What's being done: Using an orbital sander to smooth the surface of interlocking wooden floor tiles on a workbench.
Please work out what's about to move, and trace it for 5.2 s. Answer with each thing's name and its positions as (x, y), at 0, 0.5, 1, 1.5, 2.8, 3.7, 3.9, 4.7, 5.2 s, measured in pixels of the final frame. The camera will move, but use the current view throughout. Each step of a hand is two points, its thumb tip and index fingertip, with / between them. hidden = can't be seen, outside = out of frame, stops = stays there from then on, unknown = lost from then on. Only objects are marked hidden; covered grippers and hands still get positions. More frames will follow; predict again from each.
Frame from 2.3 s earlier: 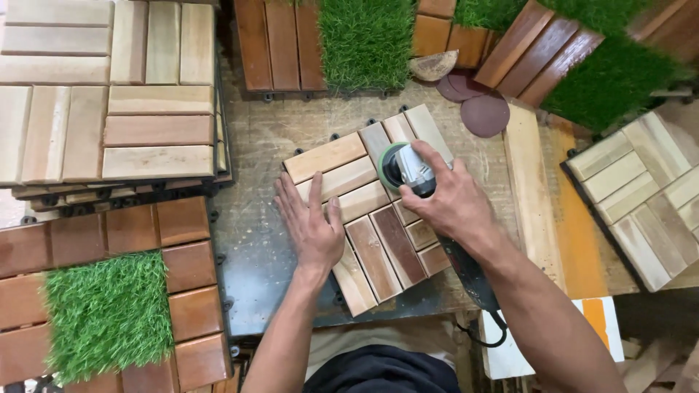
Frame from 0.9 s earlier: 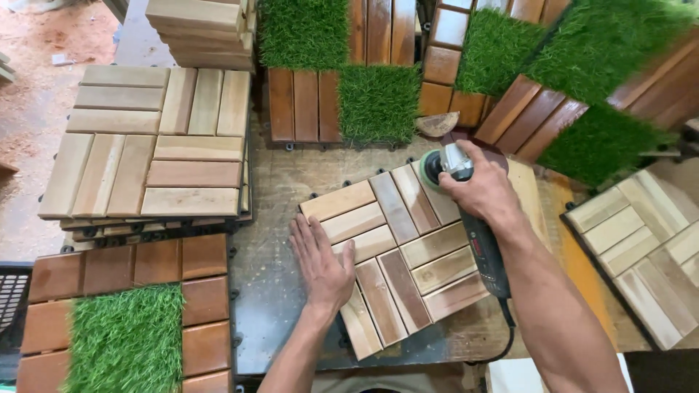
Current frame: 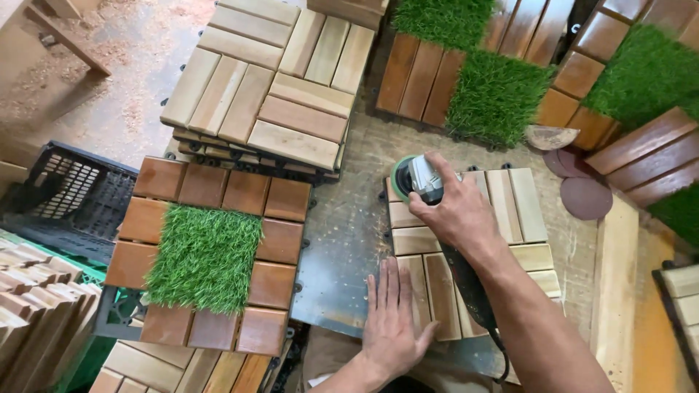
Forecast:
corded sander with green pad: (446, 229) (455, 236) (513, 227) (566, 252) (496, 292) (552, 285) (513, 290) (519, 314) (591, 317)
left hand: (440, 322)/(404, 268) (436, 315)/(403, 259) (442, 309)/(406, 253) (445, 309)/(407, 254) (428, 345)/(413, 307) (436, 230)/(424, 173) (416, 199)/(417, 175) (409, 189)/(415, 174) (419, 190)/(414, 172)
right hand: (410, 196)/(427, 156) (421, 203)/(438, 162) (488, 187)/(510, 153) (549, 214)/(575, 183) (461, 266)/(480, 217) (529, 242)/(561, 209) (482, 257)/(507, 216) (485, 286)/(507, 243) (566, 275)/(601, 243)

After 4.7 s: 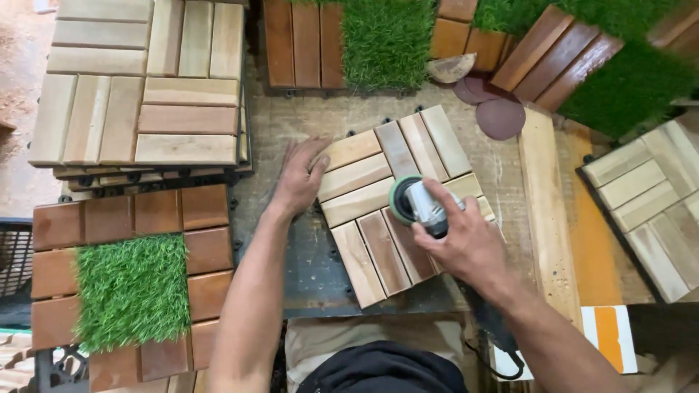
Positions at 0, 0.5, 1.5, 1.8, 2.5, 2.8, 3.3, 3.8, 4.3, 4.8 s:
corded sander with green pad: (450, 249) (518, 231) (403, 287) (464, 267) (466, 289) (424, 296) (420, 324) (489, 312) (490, 313) (421, 309)
left hand: (329, 159)/(331, 142) (339, 157)/(331, 140) (339, 159)/(332, 141) (346, 157)/(331, 141) (360, 158)/(335, 137) (358, 157)/(337, 136) (357, 158)/(337, 138) stops
right hand: (414, 232)/(426, 185) (486, 198)/(513, 158) (368, 277)/(369, 228) (431, 249)/(447, 204) (438, 270)/(454, 223) (396, 292)/(406, 233) (388, 324)/(390, 269) (455, 303)/(474, 247) (461, 297)/(484, 244) (394, 315)/(396, 254)

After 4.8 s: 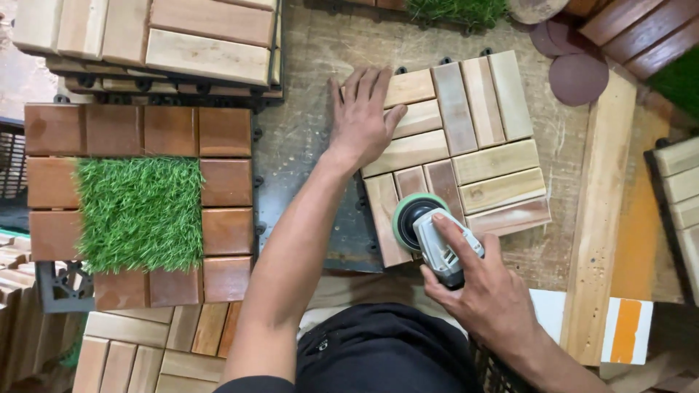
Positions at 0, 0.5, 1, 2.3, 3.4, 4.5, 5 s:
corded sander with green pad: (457, 278) (450, 261) (452, 255) (458, 265) (436, 278) (561, 210) (515, 191)
left hand: (403, 105)/(389, 70) (397, 104)/(390, 70) (395, 103)/(389, 70) (396, 103)/(391, 72) (353, 114)/(352, 86) (431, 260)/(471, 243) (447, 251)/(436, 198)
right hand: (424, 279)/(438, 216) (416, 260)/(430, 197) (418, 254)/(434, 191) (420, 256)/(433, 195) (401, 274)/(409, 210) (540, 165)/(569, 122) (482, 147)/(509, 97)

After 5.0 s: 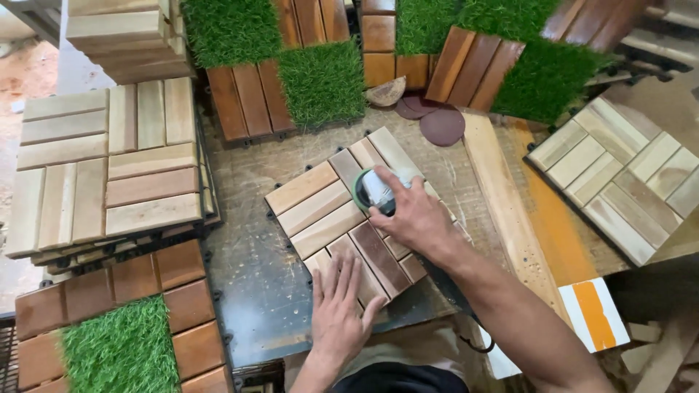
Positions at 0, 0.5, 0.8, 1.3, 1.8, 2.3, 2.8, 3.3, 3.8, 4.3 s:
corded sander with green pad: (410, 231) (435, 196) (398, 190) (367, 201) (440, 204) (455, 238) (468, 290) (464, 315) (427, 338) (486, 316)
unfinished wooden slat floor tile: (368, 217) (367, 220) (365, 221) (367, 219) (367, 220) (366, 220) (367, 220) (367, 220) (385, 237) (384, 233)
left hand: (385, 298)/(357, 257) (356, 240)/(320, 213) (355, 242)/(319, 214) (362, 245)/(313, 215) (361, 244)/(315, 214) (380, 271)/(340, 233) (349, 211)/(306, 185) (353, 172)/(325, 165) (387, 182)/(373, 163) (368, 296)/(338, 253)
right hand: (368, 208)/(376, 166) (404, 168)/(418, 132) (359, 170)/(371, 131) (327, 188)/(334, 149) (402, 177)/(415, 138) (422, 205)/(439, 174) (434, 276)/(446, 229) (432, 302)/(442, 252) (394, 338)/(398, 282) (456, 295)/(471, 252)

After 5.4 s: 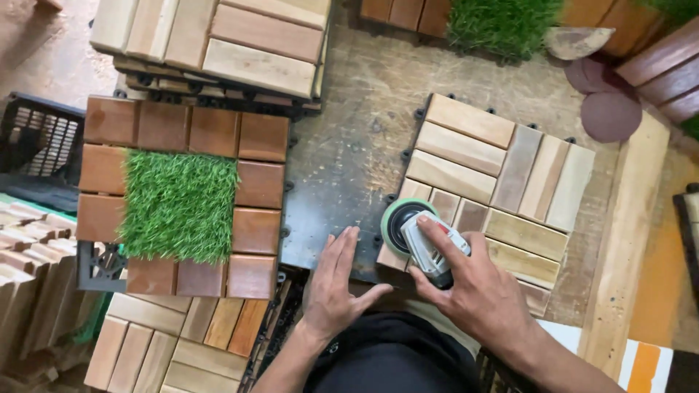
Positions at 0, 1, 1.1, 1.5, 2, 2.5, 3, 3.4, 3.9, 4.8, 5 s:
corded sander with green pad: (446, 278) (505, 319) (519, 300) (547, 257) (564, 235) (586, 205) (593, 273) (612, 278) (607, 217) (502, 168) (495, 158)
unfinished wooden slat floor tile: (488, 206) (494, 206) (494, 206) (497, 206) (491, 206) (495, 208) (495, 206) (506, 210) (506, 208) (494, 205) (493, 205)
left hand: (391, 285)/(354, 233) (426, 289)/(407, 230) (428, 286)/(414, 226) (443, 291)/(428, 216) (465, 239)/(438, 182) (477, 235)/(455, 170) (478, 236)/(458, 173) (478, 238)/(477, 172) (471, 259)/(473, 199) (441, 227)/(414, 174) (439, 223)/(416, 173)
right hand: (412, 278)/(424, 220) (469, 314)/(488, 255) (487, 291)/(508, 233) (515, 227)/(541, 177) (531, 199)/(562, 156) (571, 154)/(604, 119) (563, 235)/(595, 196) (594, 233)/(623, 194) (598, 166)/(630, 131) (469, 121)/(497, 78) (459, 112)/(488, 70)

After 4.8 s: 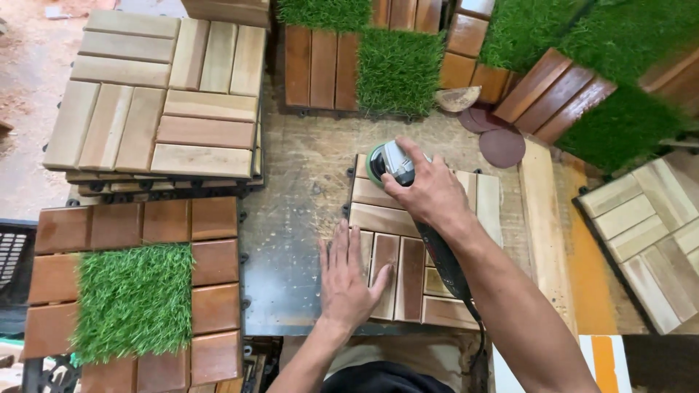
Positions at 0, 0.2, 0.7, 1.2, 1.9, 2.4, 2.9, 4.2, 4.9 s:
corded sander with green pad: (421, 207) (413, 200) (404, 233) (478, 255) (411, 259) (452, 271) (532, 294) (485, 370) (456, 355)
left hand: (390, 268)/(354, 225) (388, 265)/(355, 225) (386, 260)/(338, 226) (391, 265)/(342, 226) (379, 273)/(327, 229) (382, 273)/(330, 227) (401, 266)/(371, 221) (386, 228)/(383, 195) (382, 227)/(382, 196)
right hand: (383, 175)/(399, 139) (375, 170)/(391, 134) (366, 205)/(379, 165) (445, 225)/(464, 187) (371, 234)/(383, 191) (418, 249)/(432, 207) (501, 258)/(526, 227) (450, 367)/(473, 310) (422, 348)/(442, 291)

